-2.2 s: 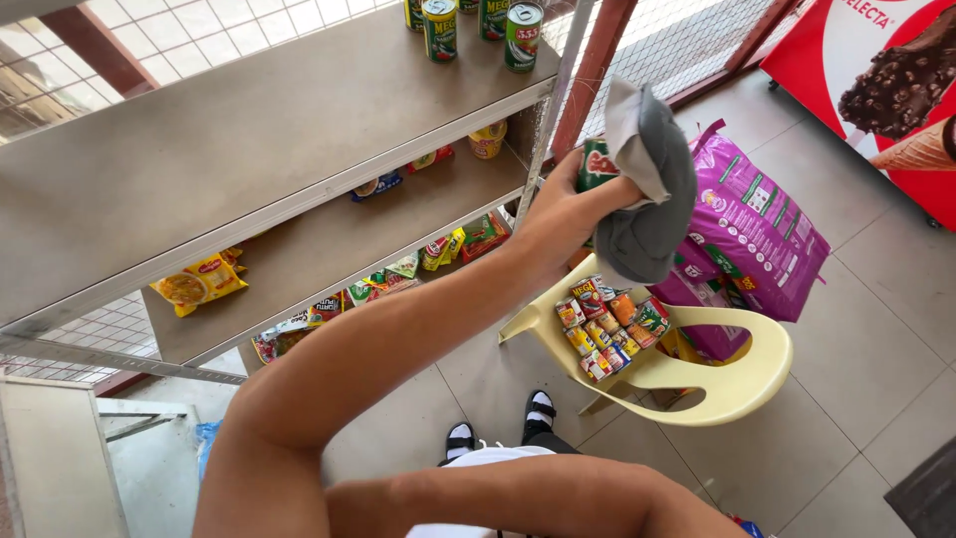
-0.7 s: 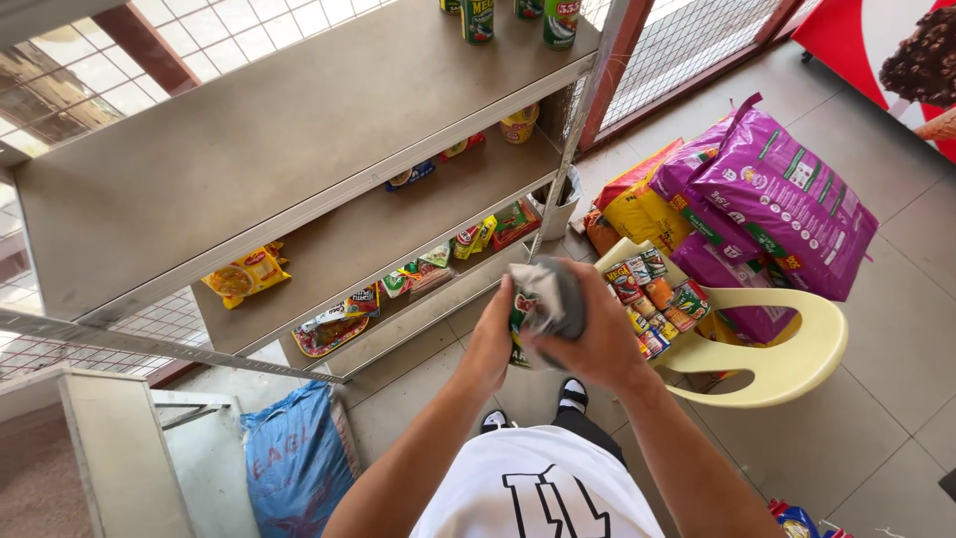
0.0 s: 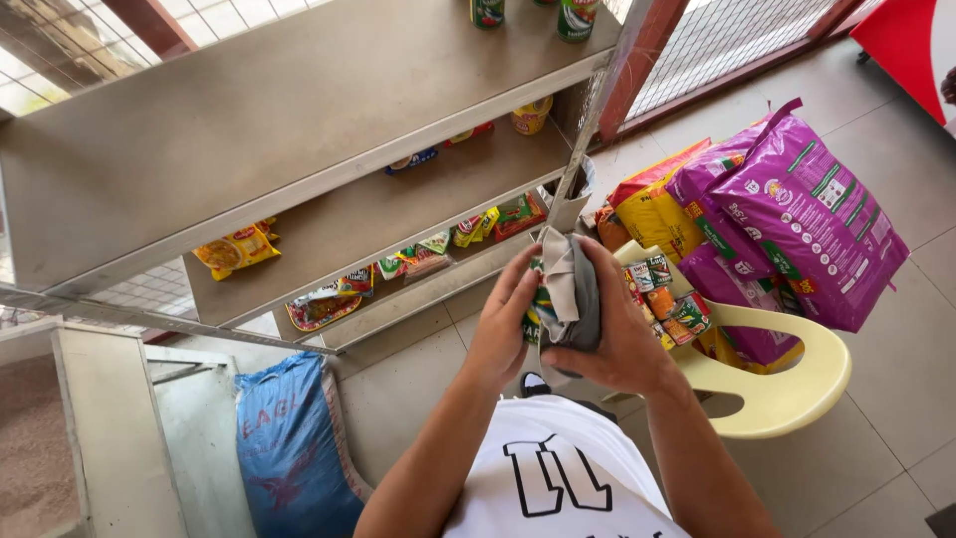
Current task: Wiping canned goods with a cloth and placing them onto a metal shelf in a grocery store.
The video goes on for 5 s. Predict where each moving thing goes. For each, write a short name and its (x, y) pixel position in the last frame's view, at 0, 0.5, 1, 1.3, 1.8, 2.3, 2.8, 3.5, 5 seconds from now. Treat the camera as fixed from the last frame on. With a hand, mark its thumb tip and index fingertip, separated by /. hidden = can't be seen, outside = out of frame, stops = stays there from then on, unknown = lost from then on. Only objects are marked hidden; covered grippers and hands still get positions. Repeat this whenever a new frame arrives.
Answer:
green sardine can: (535, 303) (596, 262) (612, 253) (592, 251) (602, 246) (621, 233) (624, 246) (598, 257) (584, 247)
gray cloth: (569, 296) (643, 247) (665, 217) (638, 225) (656, 215) (664, 231) (675, 224) (652, 245) (627, 233)
left hand: (531, 276)/(546, 254) (577, 245)/(593, 229) (590, 241)/(595, 225) (576, 229)/(584, 215) (590, 238)/(588, 215) (625, 264)/(605, 202) (615, 262)/(609, 214) (576, 233)/(604, 223) (571, 224)/(591, 210)
right hand: (552, 336)/(592, 237) (617, 276)/(645, 209) (637, 247)/(653, 184) (625, 256)/(646, 160) (625, 249)/(651, 174) (639, 272)/(686, 177) (642, 259)/(672, 184) (630, 287)/(662, 187) (613, 263)/(640, 176)

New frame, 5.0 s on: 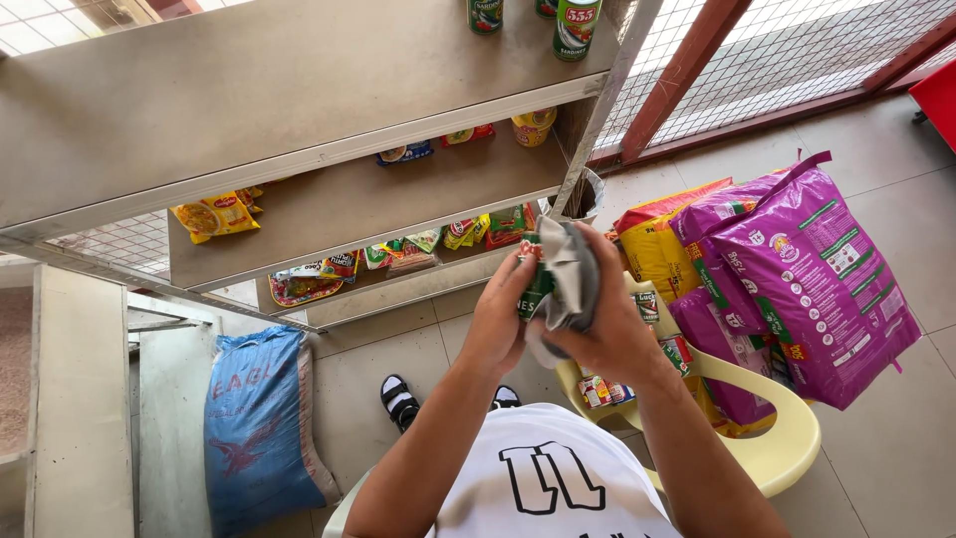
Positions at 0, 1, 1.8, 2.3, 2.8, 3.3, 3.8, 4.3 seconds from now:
green sardine can: (533, 282) (519, 310) (449, 321) (436, 327) (446, 317) (443, 311) (444, 310) (437, 307)
gray cloth: (568, 279) (566, 282) (471, 299) (469, 306) (478, 297) (491, 288) (476, 292) (428, 296)
left hand: (523, 258)/(548, 246) (503, 270)/(521, 268) (436, 277)/(468, 273) (430, 281)/(464, 287) (443, 287)/(464, 277) (433, 271)/(456, 272) (434, 260)/(473, 272) (438, 260)/(469, 275)
right hand: (549, 307)/(591, 223) (529, 301)/(564, 237) (432, 310)/(478, 246) (427, 313)/(490, 263) (438, 308)/(501, 262) (452, 300)/(514, 259) (441, 300)/(509, 258) (405, 319)/(469, 250)

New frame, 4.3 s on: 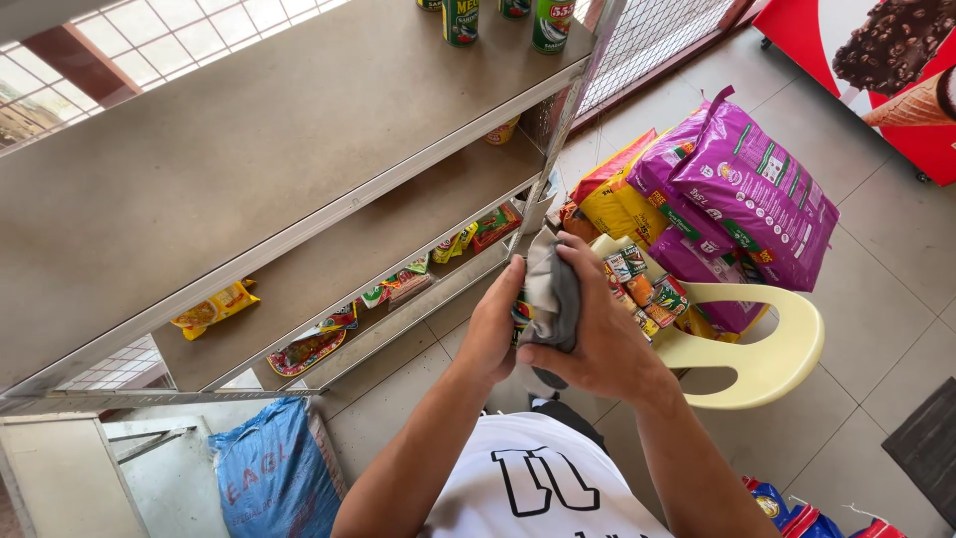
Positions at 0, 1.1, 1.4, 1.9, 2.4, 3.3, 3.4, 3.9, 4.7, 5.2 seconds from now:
green sardine can: (521, 309) (529, 321) (525, 328) (534, 323) (542, 314) (546, 304) (542, 302) (520, 307) (518, 299) (517, 294)
gray cloth: (550, 294) (575, 278) (560, 294) (579, 285) (591, 276) (591, 271) (597, 271) (558, 315) (537, 337) (558, 343)
left hand: (509, 263)/(541, 269) (506, 276)/(538, 278) (511, 279)/(537, 284) (517, 281)/(545, 281) (533, 293)/(548, 267) (543, 352)/(537, 245) (536, 351)/(538, 242) (559, 338)/(543, 268) (552, 340)/(539, 273) (555, 326)/(538, 265)
right hand: (532, 326)/(578, 236) (546, 288)/(573, 244) (525, 317)/(564, 250) (551, 294)/(577, 252) (563, 285)/(585, 243) (560, 290)/(586, 239) (571, 278)/(595, 241) (549, 326)/(558, 267) (518, 341)/(533, 301) (529, 340)/(546, 309)

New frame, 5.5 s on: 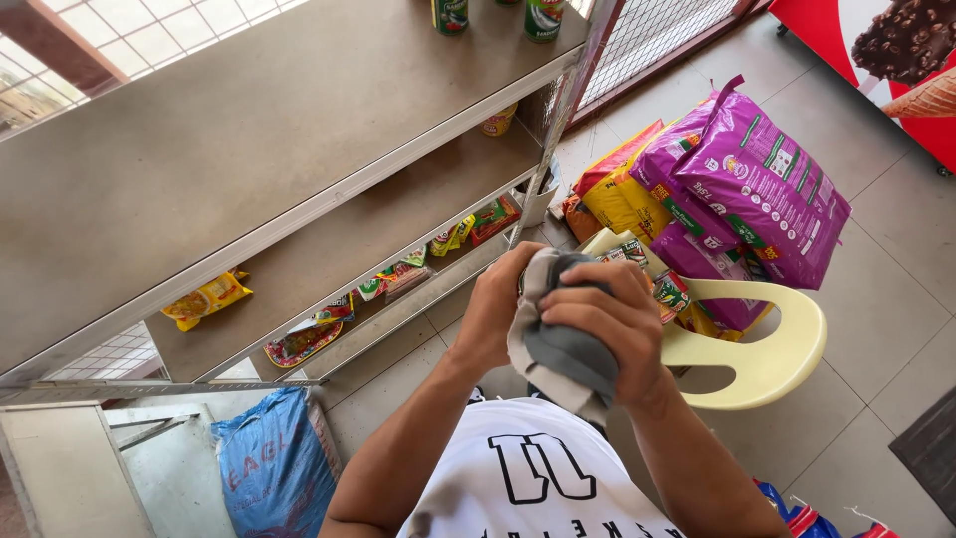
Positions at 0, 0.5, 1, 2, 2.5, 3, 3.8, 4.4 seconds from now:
green sardine can: (524, 284) (614, 269) (679, 263) (668, 246) (663, 239) (686, 233) (655, 251) (621, 242)
gray cloth: (563, 338) (684, 317) (780, 284) (806, 297) (823, 280) (765, 291) (767, 282) (680, 318)
left hand: (566, 317)/(556, 257) (658, 297)/(645, 248) (729, 300)/(699, 251) (763, 294)/(731, 234) (636, 212)/(659, 209) (675, 208)/(713, 211) (633, 230)/(655, 225) (583, 221)/(668, 224)
right hand: (544, 336)/(557, 304) (657, 320)/(669, 284) (745, 307)/(758, 264) (782, 305)/(776, 269) (824, 293)/(810, 258) (743, 292)/(747, 272) (740, 308)/(746, 276) (676, 324)/(678, 298)

